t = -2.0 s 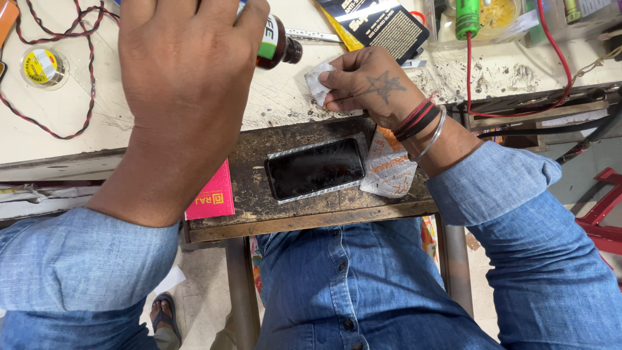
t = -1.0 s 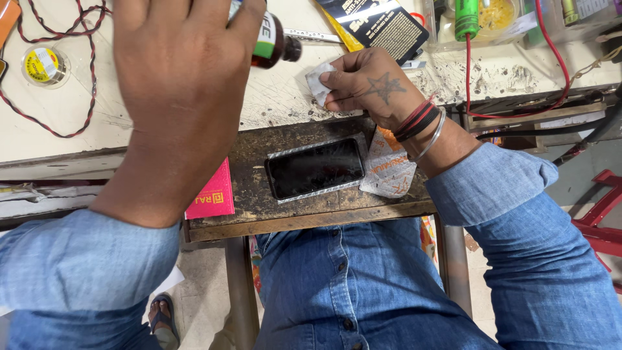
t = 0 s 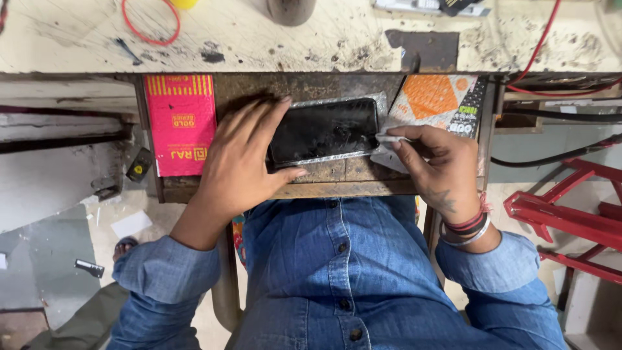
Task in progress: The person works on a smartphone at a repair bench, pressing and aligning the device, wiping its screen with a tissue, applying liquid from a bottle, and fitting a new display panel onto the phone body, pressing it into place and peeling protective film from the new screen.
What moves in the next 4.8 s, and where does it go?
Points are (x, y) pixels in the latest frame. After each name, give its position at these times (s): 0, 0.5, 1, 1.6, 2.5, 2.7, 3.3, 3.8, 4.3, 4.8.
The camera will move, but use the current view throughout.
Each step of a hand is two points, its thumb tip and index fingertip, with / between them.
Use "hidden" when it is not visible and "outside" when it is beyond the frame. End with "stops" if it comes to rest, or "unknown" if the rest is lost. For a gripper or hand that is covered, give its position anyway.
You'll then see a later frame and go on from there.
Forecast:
folded white tissue: (391, 139) (368, 124) (336, 136) (335, 144) (366, 112) (349, 113) (305, 126) (344, 94) (324, 102) (303, 111)
black smartphone: (324, 131) (330, 124) (328, 125) (332, 125) (332, 124) (331, 123) (335, 117) (325, 123) (328, 123) (333, 118)
clear bubble wrap sleeve: (328, 130) (333, 119) (329, 114) stops
left hand: (300, 173)/(286, 98) (312, 167)/(283, 107) (305, 177)/(280, 114) (309, 178)/(279, 117) (309, 175)/(278, 112) (309, 176)/(278, 112) (308, 172)/(278, 111) stops
right hand: (396, 142)/(394, 132) (372, 144)/(361, 127) (325, 206)/(332, 146) (331, 200)/(334, 145) (330, 184)/(339, 130) (331, 175)/(342, 120) (304, 183)/(311, 124) (323, 158)/(335, 104) (330, 142)/(351, 86) (296, 167)/(305, 106)

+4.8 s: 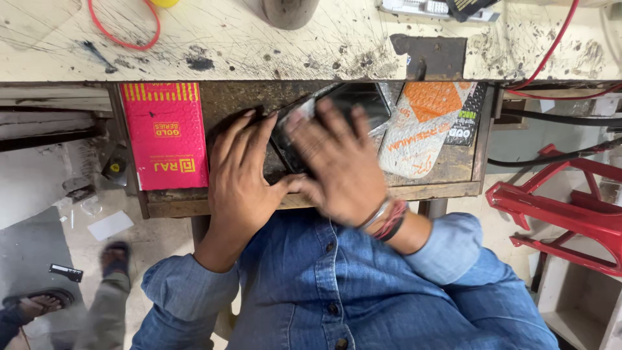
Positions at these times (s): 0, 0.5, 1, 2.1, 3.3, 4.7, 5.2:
folded white tissue: (299, 115) (318, 102) (370, 97) (313, 103) (287, 114) (292, 107) (303, 128)
black smartphone: (330, 121) (319, 128) (328, 125) (325, 122) (331, 116) stops
right hand: (293, 175)/(302, 109) (305, 165)/(313, 105) (356, 152)/(368, 98) (296, 172)/(306, 111) (293, 178)/(287, 125) (289, 181)/(284, 124) (298, 185)/(290, 131)

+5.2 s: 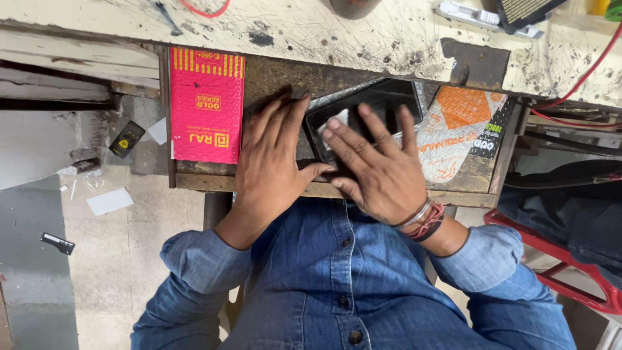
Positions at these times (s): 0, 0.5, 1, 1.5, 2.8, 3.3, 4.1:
folded white tissue: (335, 122) (325, 105) (336, 135) (337, 129) (331, 135) (348, 137) (353, 129)
right hand: (323, 177)/(322, 124) (319, 174)/(319, 119) (327, 192)/(325, 139) (328, 192)/(328, 141) (328, 192)/(325, 146) (336, 186)/(334, 140) (348, 181)/(352, 135)

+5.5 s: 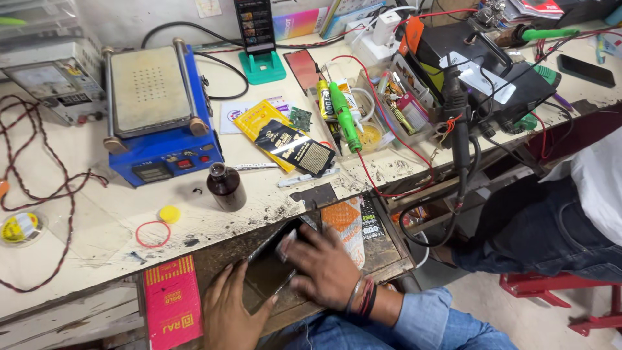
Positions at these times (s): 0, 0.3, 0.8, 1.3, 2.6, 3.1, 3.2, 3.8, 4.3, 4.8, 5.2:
folded white tissue: (287, 243) (267, 274) (269, 266) (280, 241) (319, 238) (255, 268) (279, 240) (295, 231) (274, 245) (253, 266) (254, 270)
right hand: (290, 284)/(283, 247) (279, 319)/(265, 275) (278, 317)/(265, 274) (283, 285)/(276, 245) (320, 277)/(313, 241) (264, 322)/(251, 276) (280, 282)/(275, 244) (291, 269)/(292, 230) (273, 295)/(267, 254) (259, 318)/(250, 272) (267, 316)/(252, 279)

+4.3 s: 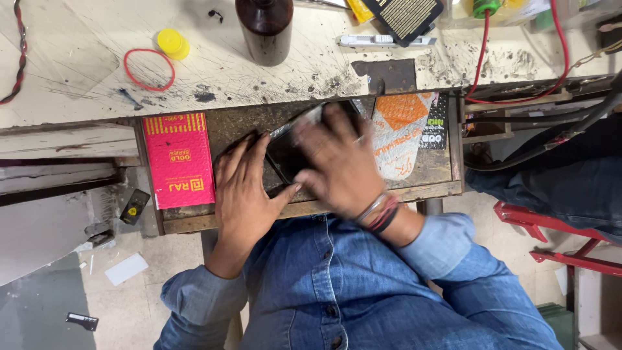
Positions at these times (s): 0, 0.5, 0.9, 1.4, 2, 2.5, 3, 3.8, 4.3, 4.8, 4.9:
folded white tissue: (307, 121) (278, 140) (278, 145) (298, 156) (351, 120) (364, 141) hidden hidden hidden hidden hidden
black smartphone: (309, 142) (319, 137) (319, 137) (320, 139) (315, 141) (318, 140) (309, 153) (295, 132) (282, 144) (286, 148) (288, 148)
left hand: (296, 188)/(263, 137) (297, 190)/(260, 134) (295, 188)/(261, 132) (298, 188)/(264, 134) (297, 185)/(266, 136) (300, 186)/(268, 136) (298, 190)/(267, 146) (227, 148)/(285, 78) (208, 123)/(295, 98) (221, 125)/(307, 107) (223, 125)/(309, 107)
right hand: (295, 177)/(296, 129) (277, 198)/(273, 146) (285, 197)/(274, 154) (301, 206)/(289, 164) (340, 164)/(339, 123) (378, 147)/(369, 139) unknown

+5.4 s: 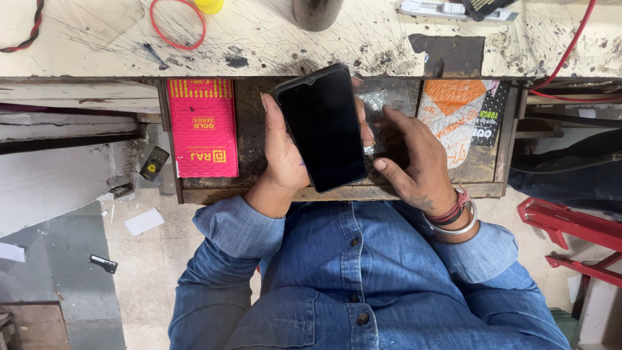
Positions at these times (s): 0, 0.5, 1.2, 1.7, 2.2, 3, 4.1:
black smartphone: (323, 128) (319, 126) (325, 135) (344, 147) (347, 154) (353, 173) (364, 185)
left hand: (257, 94)/(352, 89) (253, 94)/(346, 85) (269, 118)/(358, 98) (311, 131)/(375, 106) (320, 130)/(379, 108) (339, 144)/(370, 122) (354, 163)/(387, 147)
right hand: (371, 161)/(389, 110) (345, 190)/(361, 148) (363, 169)/(384, 133) (354, 166)/(359, 125) (357, 169)/(362, 128) (367, 180)/(375, 142) (390, 205)/(407, 180)

